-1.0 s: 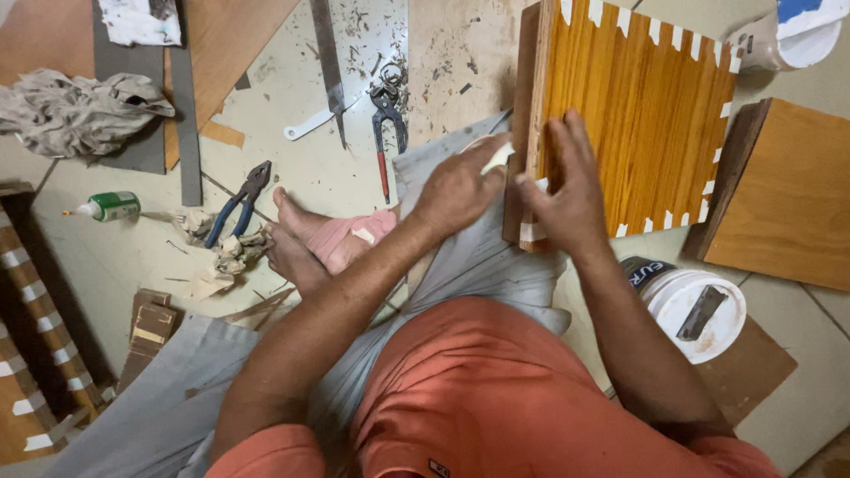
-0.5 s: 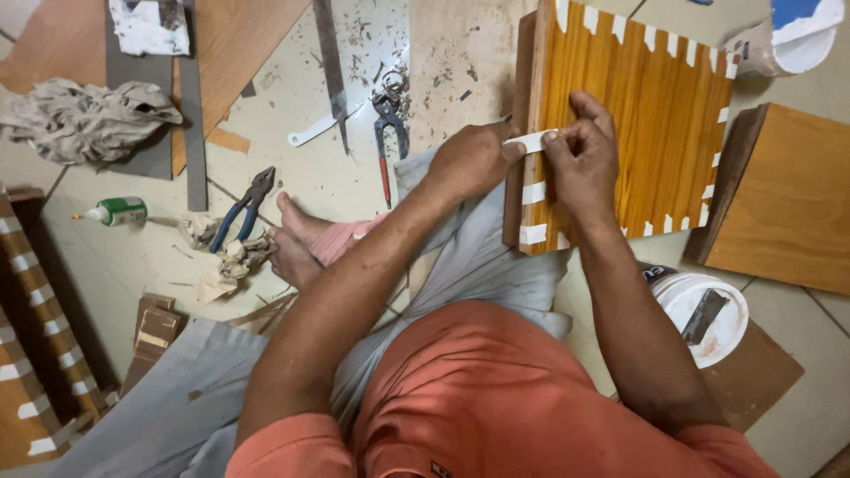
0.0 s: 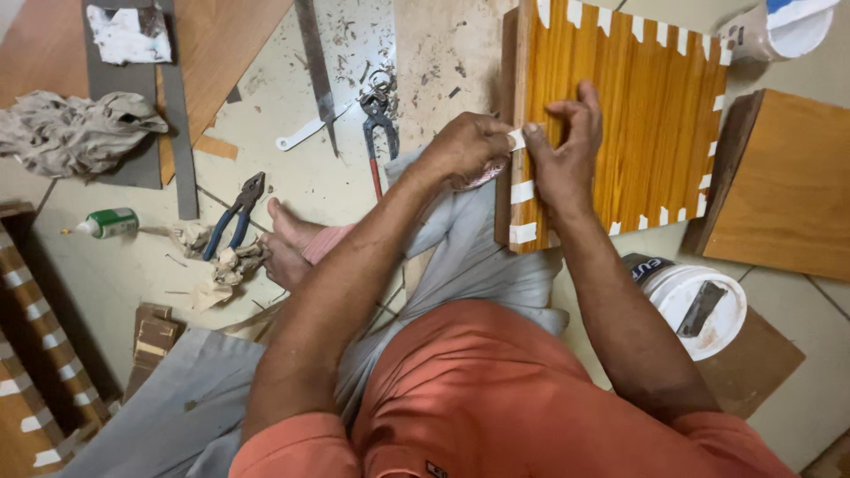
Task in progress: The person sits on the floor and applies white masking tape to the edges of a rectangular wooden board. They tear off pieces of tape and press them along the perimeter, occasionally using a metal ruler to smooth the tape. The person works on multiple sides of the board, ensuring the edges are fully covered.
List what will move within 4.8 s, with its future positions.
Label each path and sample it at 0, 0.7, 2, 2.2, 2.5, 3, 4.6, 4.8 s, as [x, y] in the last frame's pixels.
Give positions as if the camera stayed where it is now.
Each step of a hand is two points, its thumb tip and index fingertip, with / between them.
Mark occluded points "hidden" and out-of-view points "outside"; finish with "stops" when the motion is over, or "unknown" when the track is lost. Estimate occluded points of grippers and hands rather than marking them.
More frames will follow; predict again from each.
wooden board with white tape on its edges: [619, 122] [614, 133] [623, 133] [622, 130] [621, 128] [620, 130] hidden [636, 109]
roll of masking tape: [481, 169] [477, 174] [491, 123] [494, 114] hidden hidden hidden hidden
left hand: [513, 142]/[513, 141] [491, 143]/[492, 149] [498, 131]/[500, 91] [514, 137]/[523, 85] [522, 74]/[508, 83] [515, 80]/[508, 94] [490, 57]/[487, 48] [529, 51]/[529, 2]
right hand: [528, 129]/[549, 110] [496, 136]/[540, 79] [512, 124]/[537, 82] [520, 109]/[525, 107] [531, 69]/[537, 77] [530, 72]/[557, 69] unknown

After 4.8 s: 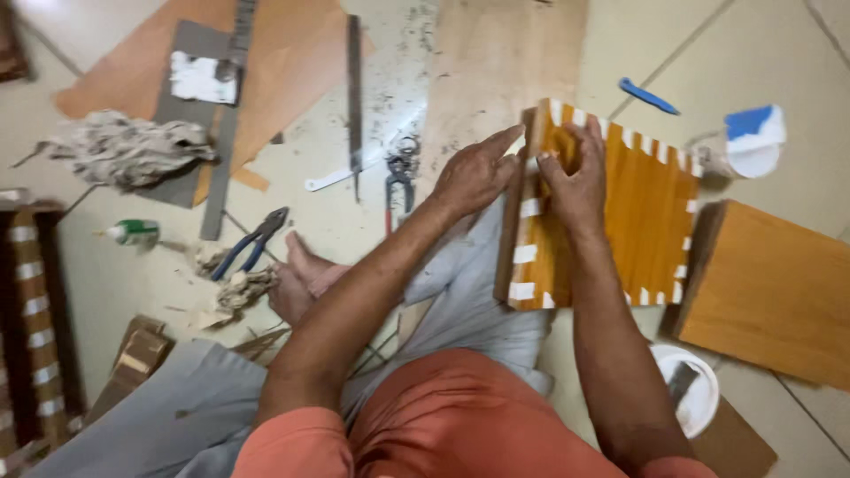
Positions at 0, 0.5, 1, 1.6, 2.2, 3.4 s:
roll of masking tape: hidden hidden [498, 143] [493, 150] [492, 158] [272, 208]
left hand: [519, 157]/[523, 121] [539, 137]/[529, 127] [537, 121]/[528, 136] [526, 128]/[519, 135] [530, 126]/[518, 137] [364, 181]/[343, 165]
right hand: [539, 163]/[566, 132] [561, 126]/[563, 136] [553, 114]/[584, 87] [538, 117]/[549, 106] [521, 123]/[539, 105] [597, 208]/[644, 192]

